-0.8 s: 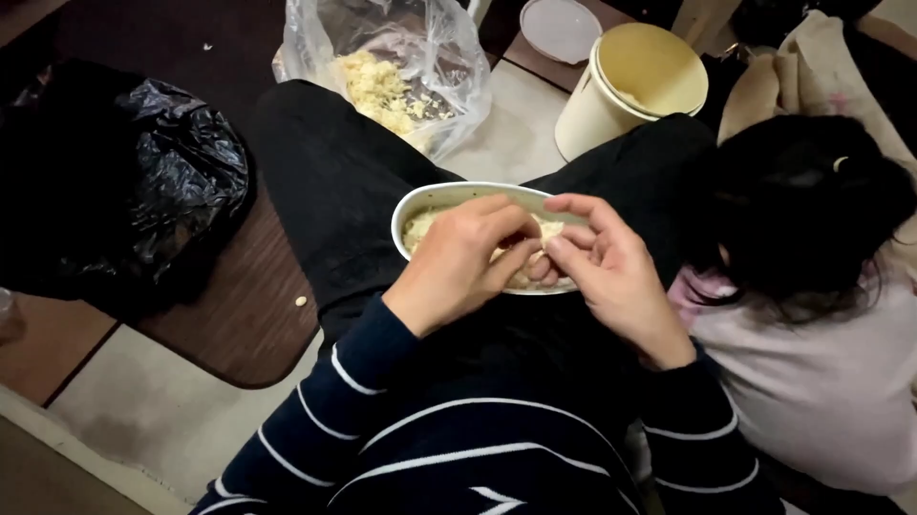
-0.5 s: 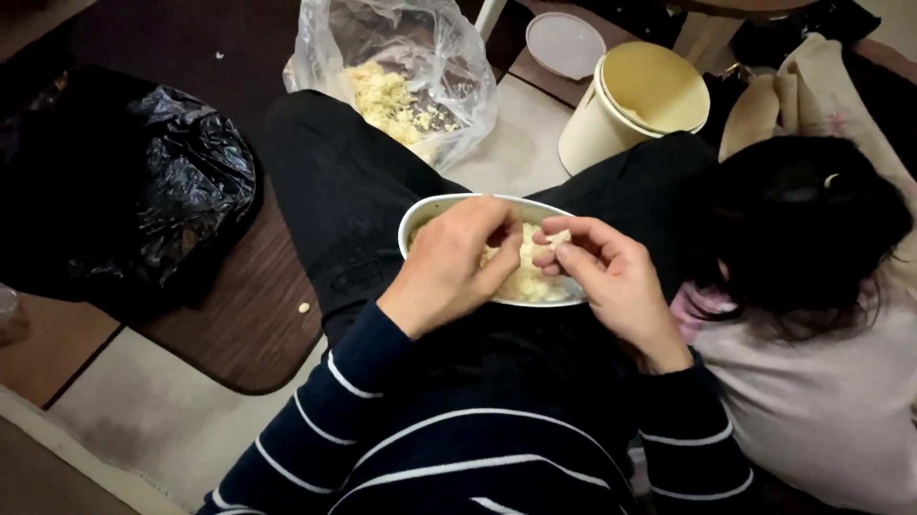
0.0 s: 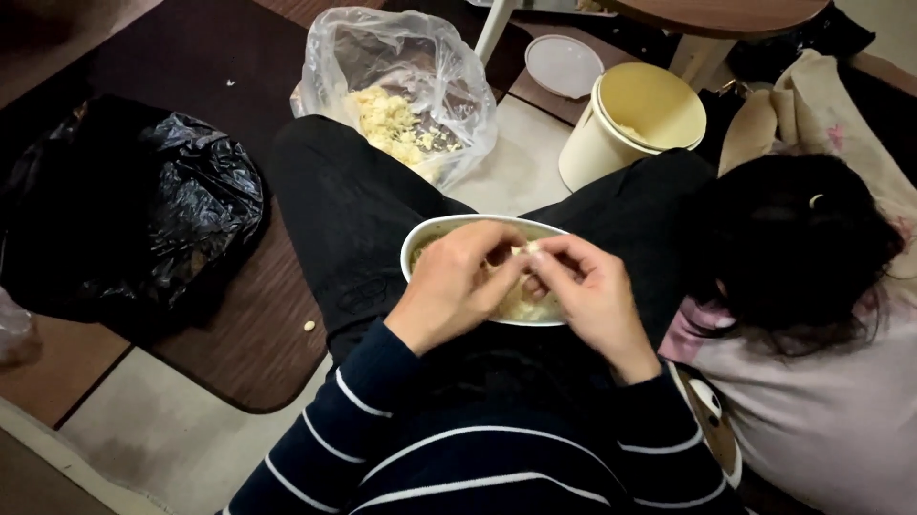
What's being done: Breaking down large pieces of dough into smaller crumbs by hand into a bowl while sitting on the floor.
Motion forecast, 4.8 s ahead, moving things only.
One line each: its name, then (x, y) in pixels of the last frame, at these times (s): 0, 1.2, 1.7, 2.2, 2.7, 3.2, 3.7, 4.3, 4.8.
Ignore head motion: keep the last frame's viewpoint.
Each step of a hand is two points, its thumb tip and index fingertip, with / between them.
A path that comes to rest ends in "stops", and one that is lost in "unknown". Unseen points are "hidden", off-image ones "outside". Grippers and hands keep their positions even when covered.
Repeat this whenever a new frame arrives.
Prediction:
small pale dough piece: (526, 250) (560, 247) (536, 249) stops
left hand: (521, 262)/(520, 247) (516, 237)/(511, 247) (533, 251)/(532, 233) (526, 251)/(521, 238) (532, 259)/(522, 246) (518, 258)/(518, 246) (529, 257)/(527, 235) (524, 253)/(523, 249) (524, 251)/(521, 251)
right hand: (535, 258)/(528, 251) (560, 253)/(556, 234) (544, 261)/(536, 230) (548, 259)/(545, 245) (541, 258)/(538, 244) (541, 257)/(547, 230) (533, 259)/(538, 227) (535, 266)/(540, 237) (539, 262)/(540, 242)

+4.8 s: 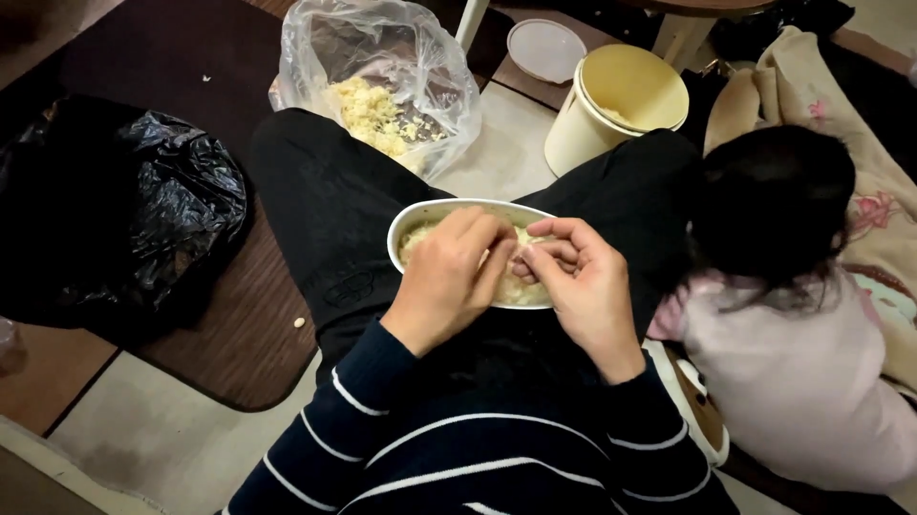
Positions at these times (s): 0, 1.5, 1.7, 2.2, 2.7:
small pale dough piece: (524, 239) (517, 236) (519, 238) (517, 239) (543, 238)
left hand: (513, 241)/(510, 241) (505, 237)/(502, 239) (512, 251)/(508, 249) (511, 244)/(510, 246) (486, 231)/(474, 239)
right hand: (530, 251)/(531, 230) (521, 253)/(520, 243) (527, 244)/(523, 243) (521, 251)/(520, 251) (548, 243)/(543, 242)

